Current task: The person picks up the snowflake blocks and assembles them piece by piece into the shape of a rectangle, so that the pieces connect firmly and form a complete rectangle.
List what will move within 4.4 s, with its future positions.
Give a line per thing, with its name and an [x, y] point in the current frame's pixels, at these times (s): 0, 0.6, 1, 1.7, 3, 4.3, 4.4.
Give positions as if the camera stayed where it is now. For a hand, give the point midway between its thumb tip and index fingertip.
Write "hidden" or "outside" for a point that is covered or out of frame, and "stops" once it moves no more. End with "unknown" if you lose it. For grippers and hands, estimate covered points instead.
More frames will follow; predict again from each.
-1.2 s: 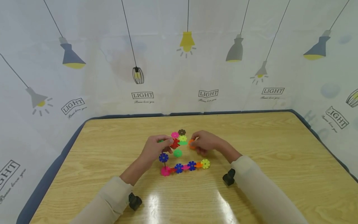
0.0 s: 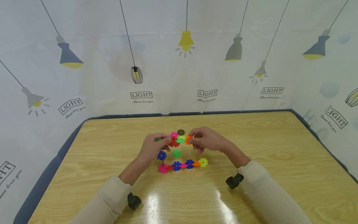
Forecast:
orange snowflake block: [189, 140] [188, 140] [188, 139] [186, 137] [181, 139] stops
green snowflake block: [177, 154] [177, 154] [177, 154] [177, 154] [178, 153] [191, 137] [191, 138]
right hand: [189, 141] [189, 141] [189, 142] [187, 140] [181, 152] [191, 139] [191, 140]

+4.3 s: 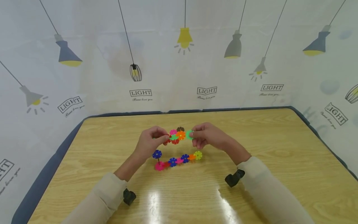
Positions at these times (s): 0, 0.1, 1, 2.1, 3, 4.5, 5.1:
multicolored snowflake block frame: [173, 162] [173, 162] [169, 153] [168, 148] [163, 148] [158, 147] [159, 147]
orange snowflake block: [181, 135] [181, 135] [180, 138] [173, 142] [176, 164] [175, 168] [174, 167]
green snowflake block: [190, 134] [190, 135] [188, 137] [181, 139] [183, 159] [181, 164] [182, 165]
brown snowflake block: [180, 129] [180, 129] [180, 129] [180, 129] [180, 130] [190, 143] [191, 162]
left hand: [170, 135] [170, 136] [175, 137] [173, 141] [175, 163] [178, 163] [178, 163]
right hand: [191, 136] [191, 137] [189, 137] [184, 130] [182, 126] [189, 143] [191, 160]

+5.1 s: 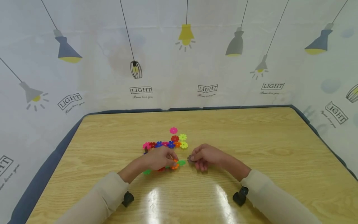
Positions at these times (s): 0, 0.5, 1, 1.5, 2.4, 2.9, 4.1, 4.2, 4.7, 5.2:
brown snowflake block: [191, 160] [188, 161] [185, 161] [186, 165] [185, 161] [185, 161] [186, 164] [186, 166] [185, 168] [183, 168]
yellow snowflake block: [183, 137] [183, 137] [183, 137] [183, 137] [183, 137] [183, 135] [189, 145] [189, 146] [185, 156] [185, 159]
left hand: [179, 160] [176, 159] [174, 159] [176, 161] [170, 136] [170, 140] [178, 165] stops
right hand: [191, 158] [188, 159] [185, 160] [192, 145] [182, 133] [183, 136] [190, 142] [190, 144] [187, 155] [186, 158]

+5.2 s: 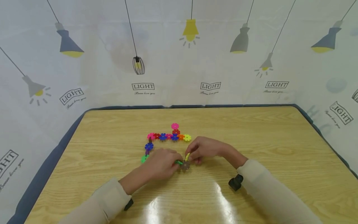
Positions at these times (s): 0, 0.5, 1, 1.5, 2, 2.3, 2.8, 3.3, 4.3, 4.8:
multicolored snowflake block frame: [163, 137] [163, 138] [165, 137] [163, 142] [158, 167] [158, 167] [159, 175] [161, 164] [169, 166] [171, 167]
orange snowflake block: hidden hidden hidden hidden [172, 170] [172, 170] [174, 174] [195, 165] [201, 157] [202, 156]
green snowflake block: [180, 162] [180, 165] [180, 167] [181, 171] [180, 171] [180, 171] [182, 173] [199, 158] [201, 150] [202, 149]
brown snowflake block: [185, 166] [185, 167] [186, 169] [187, 173] [187, 173] [187, 173] [189, 173] [202, 154] [201, 146] [201, 145]
yellow snowflake block: [187, 157] [187, 159] [187, 162] [188, 165] [188, 165] [187, 165] [188, 165] [195, 150] hidden hidden
red snowflake block: [176, 132] [176, 132] [176, 132] [176, 132] [176, 132] [177, 130] [180, 133] [185, 132] [178, 138] [176, 139]
left hand: [181, 162] [183, 169] [182, 171] [183, 174] [177, 140] [176, 141] [177, 142] [173, 141] [174, 139] [170, 136]
right hand: [188, 156] [187, 159] [188, 160] [187, 155] [180, 128] [177, 128] [181, 133] [186, 132] [180, 139] [178, 140]

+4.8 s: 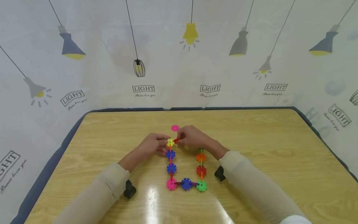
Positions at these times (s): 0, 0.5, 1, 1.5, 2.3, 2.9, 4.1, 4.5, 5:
pink snowflake block: [175, 128] [175, 128] [175, 128] [175, 128] [181, 129] [185, 137] [182, 141] stops
right hand: [178, 142] [176, 143] [181, 134] [177, 125] [182, 130] [184, 136] [184, 136] [198, 138] [199, 142]

